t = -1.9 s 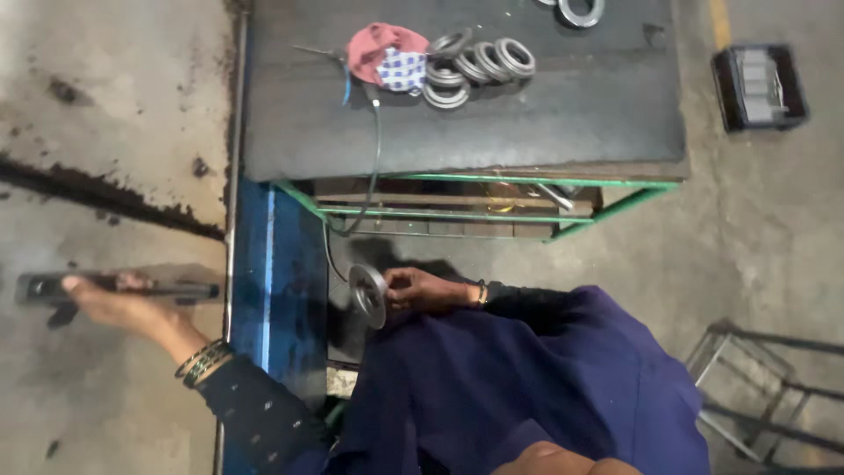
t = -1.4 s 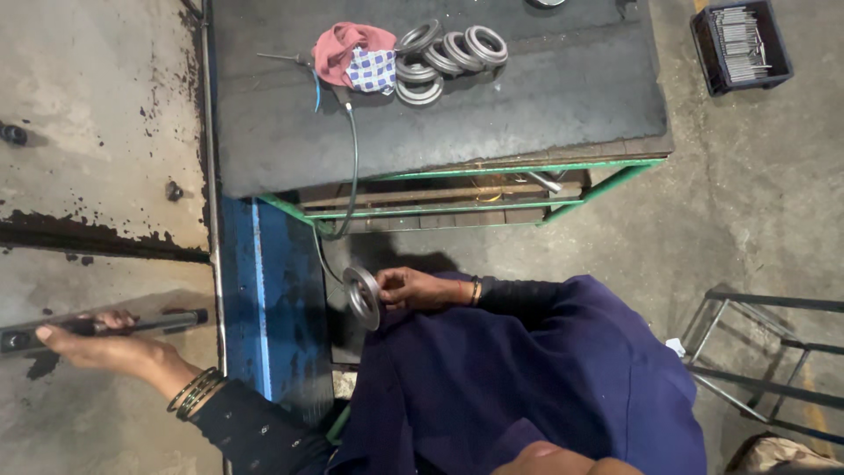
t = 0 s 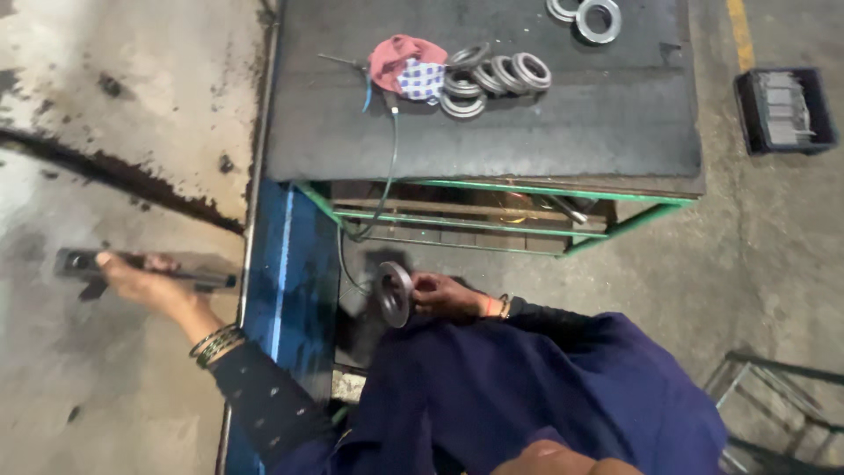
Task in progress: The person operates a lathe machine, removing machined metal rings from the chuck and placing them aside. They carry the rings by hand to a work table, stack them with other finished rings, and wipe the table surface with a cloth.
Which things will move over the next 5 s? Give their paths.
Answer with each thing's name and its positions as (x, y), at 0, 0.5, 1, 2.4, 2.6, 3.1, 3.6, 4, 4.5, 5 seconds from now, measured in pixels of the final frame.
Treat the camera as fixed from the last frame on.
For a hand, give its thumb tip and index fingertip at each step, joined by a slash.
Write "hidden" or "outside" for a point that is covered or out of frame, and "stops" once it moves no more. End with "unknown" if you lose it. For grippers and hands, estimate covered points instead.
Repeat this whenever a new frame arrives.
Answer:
cream sliding lathe door with handle: (105, 330) (26, 354) (25, 388) outside outside outside outside outside outside outside
dull grey metal ring: (394, 294) (409, 287) (416, 295) (311, 271) (320, 267) (298, 259) (74, 338) outside outside outside
shiny machined metal ring: hidden hidden hidden hidden hidden (154, 346) outside outside outside outside
left hand: (97, 259)/(131, 260) (117, 221)/(146, 226) (102, 223)/(134, 229) (6, 405)/outside outside (130, 331)/(130, 337) outside outside outside outside
right hand: (415, 295)/(412, 293) (432, 286)/(416, 278) (441, 295)/(425, 286) (326, 266)/(305, 264) (326, 249)/(317, 260) (309, 246)/(289, 251) (100, 329)/(61, 320) outside outside outside

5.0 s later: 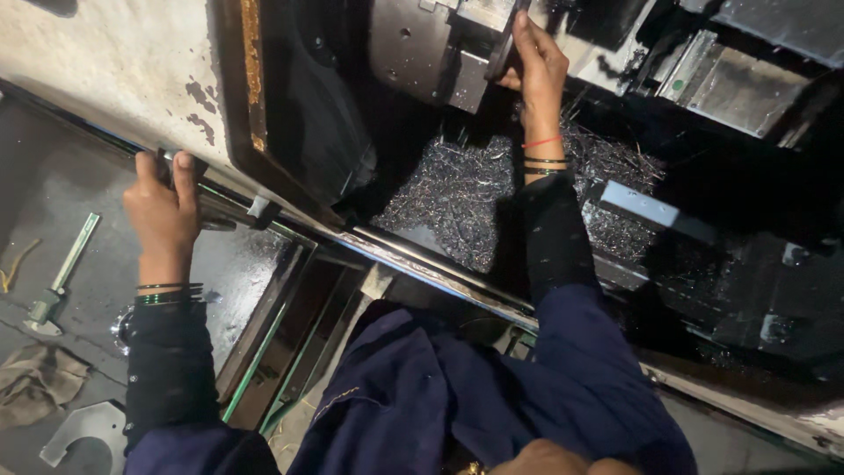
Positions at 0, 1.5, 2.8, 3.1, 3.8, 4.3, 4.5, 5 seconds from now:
cream sliding lathe door with handle: (112, 73) (178, 48) (422, 132) (502, 197) (416, 250) stops
shiny machined metal ring: (171, 169) (231, 168) hidden hidden hidden (287, 367) (233, 377) (146, 365)
left hand: (184, 154)/(168, 168) (249, 157)/(225, 157) (504, 214)/(469, 196) (563, 226)/(528, 194) (507, 250)/(512, 209) (189, 338)/(300, 265) (105, 332)/(231, 280) (9, 299)/(109, 271)
right hand: (525, 23)/(517, 18) outside unknown

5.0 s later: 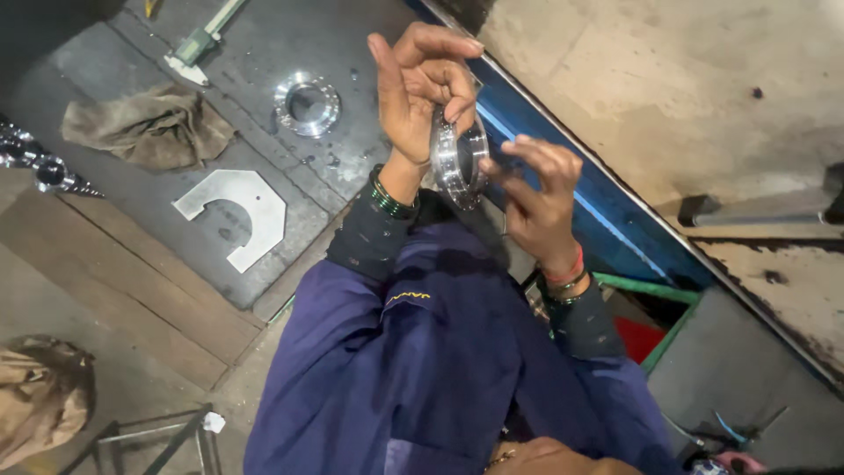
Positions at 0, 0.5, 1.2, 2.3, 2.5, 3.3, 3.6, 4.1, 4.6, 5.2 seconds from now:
shiny machined metal ring: (459, 158) (360, 148) (307, 101) hidden hidden hidden hidden hidden hidden hidden
pink and blue checked cloth: (738, 466) (738, 466) (738, 466) (738, 466) (738, 466) outside (687, 401) (681, 438) (664, 409) (724, 448)
left hand: (365, 42)/(467, 48) (264, 69)/(326, 47) (231, 158)/(226, 156) (522, 294)/(527, 290) (526, 319)/(530, 316) (618, 363)/(622, 362) (664, 397)/(660, 405) (649, 431)/(662, 416) (661, 414)/(660, 403) outside
right hand: (511, 179)/(482, 164) (398, 184)/(382, 163) (345, 141)/(331, 112) (481, 440)/(491, 448) (511, 458)/(523, 468) outside (678, 424)/(685, 422) (677, 443)/(705, 471) (614, 408)/(648, 429) (439, 466)/outside

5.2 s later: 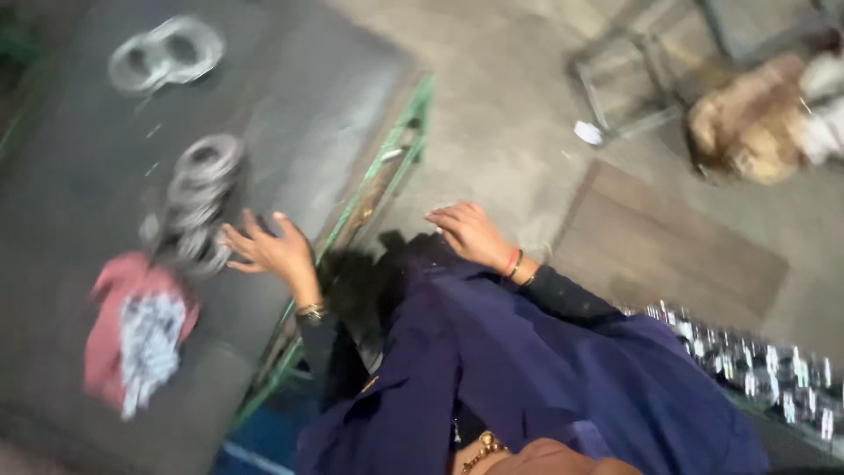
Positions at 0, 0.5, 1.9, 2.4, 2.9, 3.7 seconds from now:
left hand: (284, 218)/(248, 212) (469, 171)/(460, 150) (760, 153)/(752, 142) (766, 144)/(748, 137) (783, 165)/(765, 163) outside
right hand: (444, 234)/(427, 218) (591, 216)/(590, 211) outside (833, 151)/(830, 147) (799, 167)/(793, 165) outside

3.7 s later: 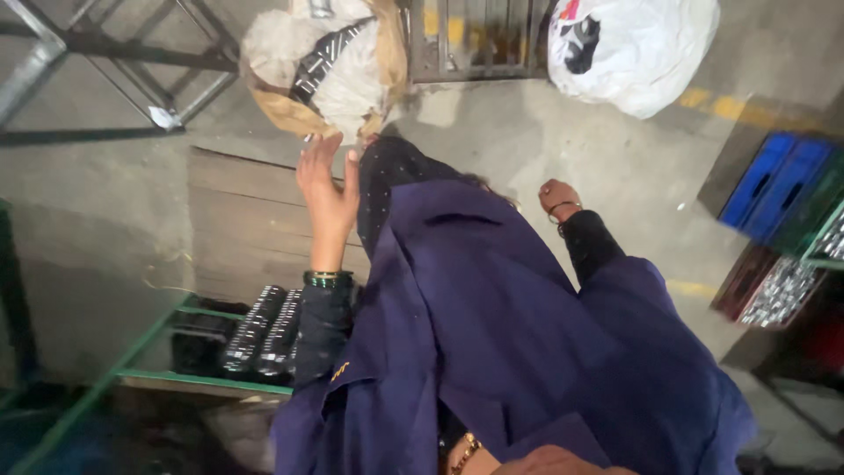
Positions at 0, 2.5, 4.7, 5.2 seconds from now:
bunch of grey metal rings: hidden hidden (521, 191) (553, 170)
left hand: (353, 157)/(338, 139) (646, 95)/(637, 93) (530, 190)/(520, 195) (567, 167)/(565, 170)

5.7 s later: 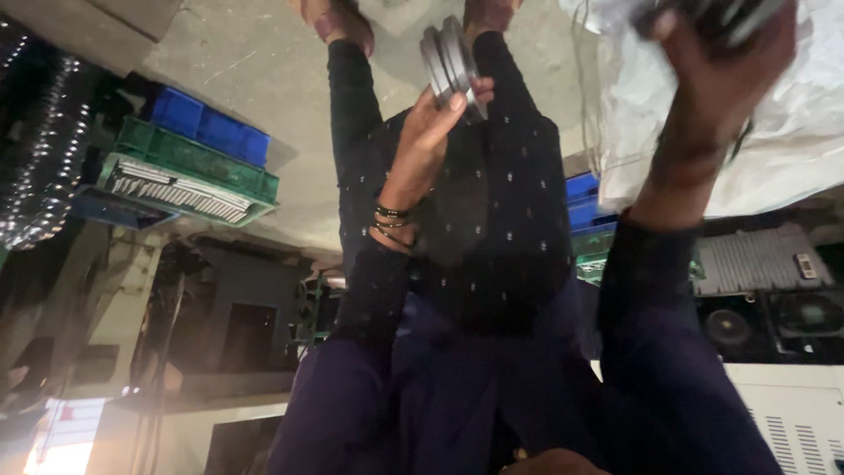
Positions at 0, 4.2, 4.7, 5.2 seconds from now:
bunch of grey metal rings: (452, 69) (448, 168) (434, 165) (384, 188)
left hand: (460, 98)/(474, 77) (435, 226)/(412, 130) (424, 224)/(397, 132) (378, 242)/(353, 157)

